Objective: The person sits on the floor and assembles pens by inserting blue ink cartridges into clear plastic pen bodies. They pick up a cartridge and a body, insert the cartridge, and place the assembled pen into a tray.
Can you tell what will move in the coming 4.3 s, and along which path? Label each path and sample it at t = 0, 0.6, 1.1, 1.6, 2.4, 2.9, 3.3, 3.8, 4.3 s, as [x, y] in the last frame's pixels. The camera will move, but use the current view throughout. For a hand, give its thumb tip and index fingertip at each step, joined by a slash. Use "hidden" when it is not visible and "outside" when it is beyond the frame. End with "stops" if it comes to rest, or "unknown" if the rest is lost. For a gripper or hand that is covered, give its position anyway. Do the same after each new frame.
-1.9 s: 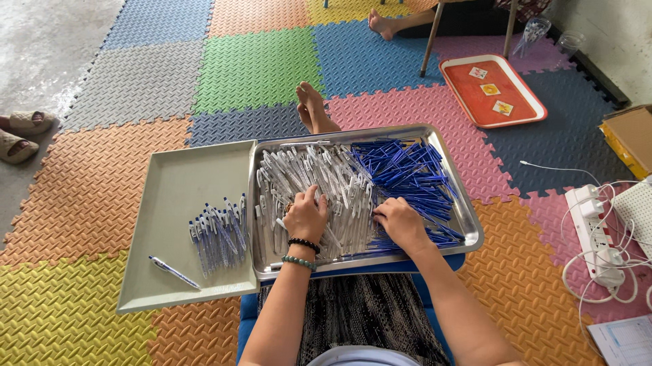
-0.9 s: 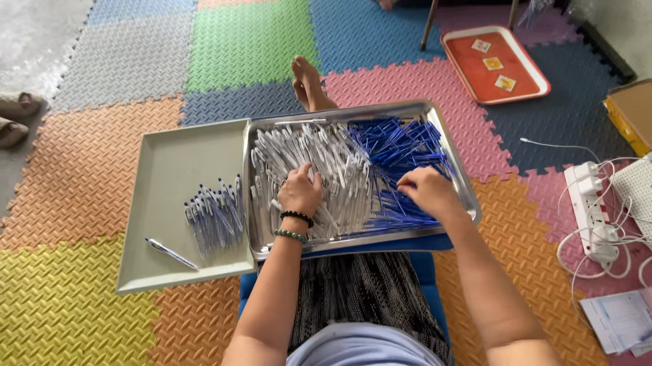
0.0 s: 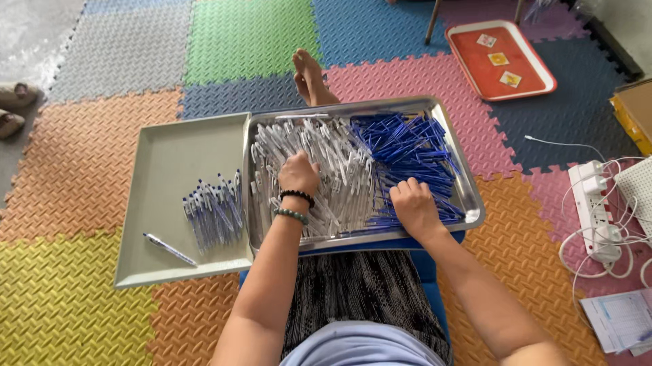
clear plastic pen body: hidden [317, 175] [353, 165] [360, 173] [359, 175] [351, 174] [341, 168] [333, 165] [343, 170]
blue ink cartridge: hidden hidden hidden hidden hidden hidden hidden [424, 156] [382, 128]
left hand: [317, 166]/[307, 163] [327, 173]/[324, 158] [350, 180]/[350, 164] [355, 188]/[356, 175] [354, 189]/[356, 175] [347, 188]/[348, 173] [339, 181]/[340, 170] [331, 188]/[339, 169] [336, 190]/[341, 171]
right hand: [397, 195]/[402, 202] [392, 184]/[394, 176] [371, 132]/[374, 121] [377, 150]/[381, 144] [376, 158]/[376, 156] [398, 156]/[397, 152] [398, 175]/[398, 172] [401, 161]/[408, 167] [369, 140]/[374, 138]

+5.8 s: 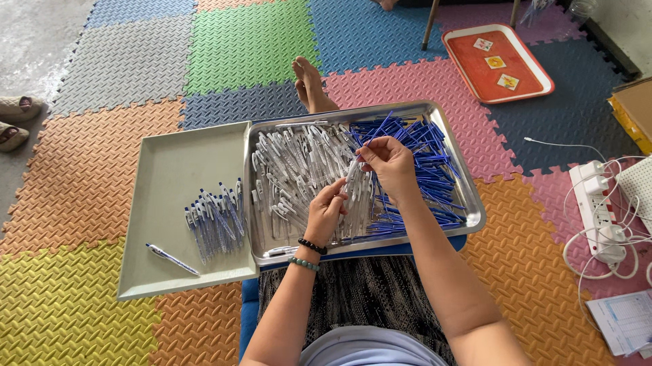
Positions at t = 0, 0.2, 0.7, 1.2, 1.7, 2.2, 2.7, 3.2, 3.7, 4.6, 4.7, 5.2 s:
blue ink cartridge: [376, 133] [376, 133] [375, 133] [354, 176] hidden hidden hidden hidden hidden hidden hidden hidden
right hand: [361, 148]/[366, 145] [361, 148]/[368, 146] [360, 159]/[393, 108] [360, 159]/[357, 156] [408, 183]/[408, 175] [407, 185]/[407, 180] [422, 191]/[423, 188] [425, 195]/[426, 195] [426, 188]/[429, 186] [380, 175]/[380, 166] [382, 171]/[381, 164] [371, 172]/[372, 167]

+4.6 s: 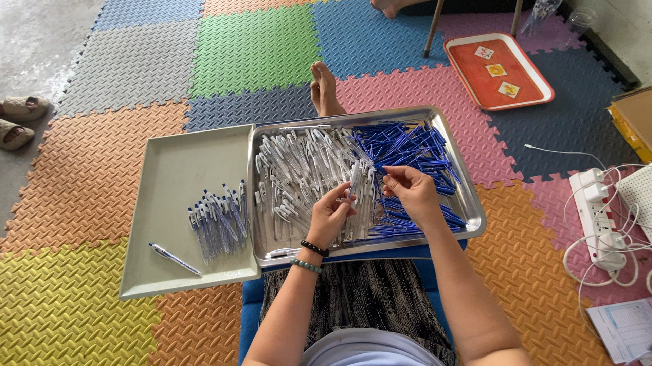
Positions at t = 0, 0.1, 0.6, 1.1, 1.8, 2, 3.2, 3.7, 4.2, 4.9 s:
clear plastic pen body: [352, 183] [353, 183] [361, 189] [362, 190] [366, 193] [364, 189] [361, 186] [359, 184] stops
small blue pen cap: [380, 169] [379, 169] [372, 169] [378, 175] [384, 182] [377, 172] [368, 168] [368, 168] [360, 162] [361, 163]
left hand: [349, 202]/[350, 182] [349, 202]/[351, 182] [348, 206]/[356, 188] [350, 204]/[358, 189] [356, 203]/[362, 193] [355, 200]/[359, 188] [354, 200]/[356, 188] [349, 198]/[352, 186] stops
right hand: [384, 178]/[383, 169] [385, 175]/[384, 168] [374, 175]/[375, 171] [382, 181]/[383, 175] [382, 183]/[384, 172] [377, 171]/[383, 156] [371, 166]/[370, 165] [372, 166]/[367, 167] [361, 161]/[360, 163] [363, 162]/[364, 165]

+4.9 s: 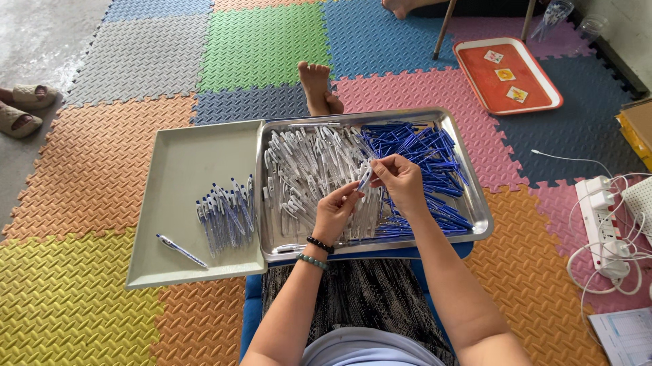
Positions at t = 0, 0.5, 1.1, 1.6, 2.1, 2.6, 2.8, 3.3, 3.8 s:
clear plastic pen body: [364, 180] [363, 179] [364, 179] [352, 180] [347, 173] [234, 172] [234, 191] hidden hidden
small blue pen cap: [371, 162] [370, 164] [372, 163] [355, 164] [347, 157] [226, 157] [231, 179] hidden hidden
left hand: [356, 194]/[358, 183] [352, 193]/[357, 183] [354, 192]/[360, 182] [351, 190]/[352, 181] [349, 187]/[347, 179] [243, 184]/[234, 171] [242, 198]/[232, 189] [239, 200]/[231, 189] [310, 190]/[303, 180]
right hand: [373, 161]/[373, 164] [371, 161]/[370, 162] [375, 161]/[371, 162] [383, 200]/[383, 199] [388, 203]/[390, 203] [388, 202]/[391, 201] [402, 195]/[401, 194] [404, 200]/[406, 198] [405, 204]/[406, 202]

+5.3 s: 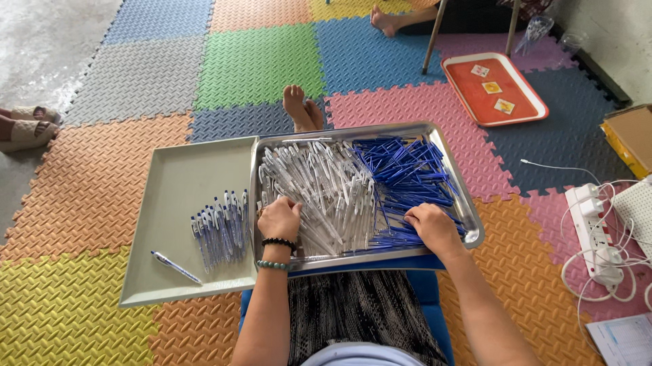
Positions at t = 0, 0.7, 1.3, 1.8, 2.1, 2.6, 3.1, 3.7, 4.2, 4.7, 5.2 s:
clear plastic pen body: hidden hidden hidden [295, 187] [319, 188] [342, 208] [343, 206] stops
left hand: [301, 207]/[294, 210] [301, 207]/[295, 209] [298, 207]/[292, 207] [284, 177]/[291, 172] [320, 184]/[320, 174] [351, 206]/[351, 192] stops
right hand: [407, 217]/[408, 217] [399, 206]/[399, 204] [406, 211]/[411, 209] [406, 210]/[409, 211] [403, 207]/[405, 204] [409, 210]/[407, 202] [407, 210]/[408, 207] [356, 188]/[363, 185] [352, 191]/[356, 186] [357, 190]/[359, 187] [359, 192]/[356, 189]

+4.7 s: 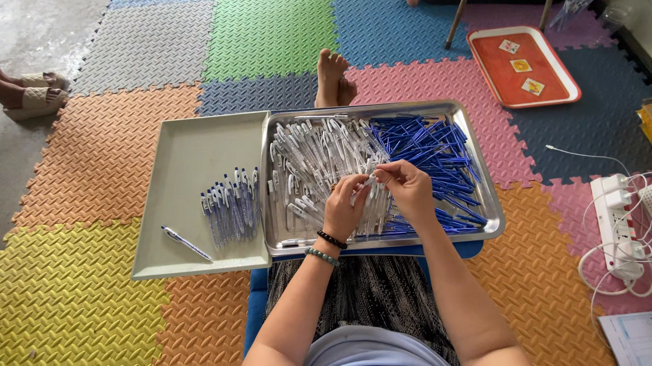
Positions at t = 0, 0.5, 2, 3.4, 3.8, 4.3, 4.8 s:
clear plastic pen body: [365, 184] [366, 184] [345, 175] [359, 176] [365, 169] [379, 178] [370, 171]
left hand: [369, 187]/[367, 177] [369, 187]/[369, 177] [341, 180]/[341, 160] [353, 181]/[356, 165] [364, 171]/[367, 168] [374, 157]/[392, 123] [352, 152]/[345, 137]
right hand: [376, 170]/[378, 167] [378, 173]/[375, 169] [406, 185]/[404, 181] [394, 129]/[397, 120] [406, 155]/[397, 151] [378, 182]/[379, 178] [399, 167]/[393, 169]

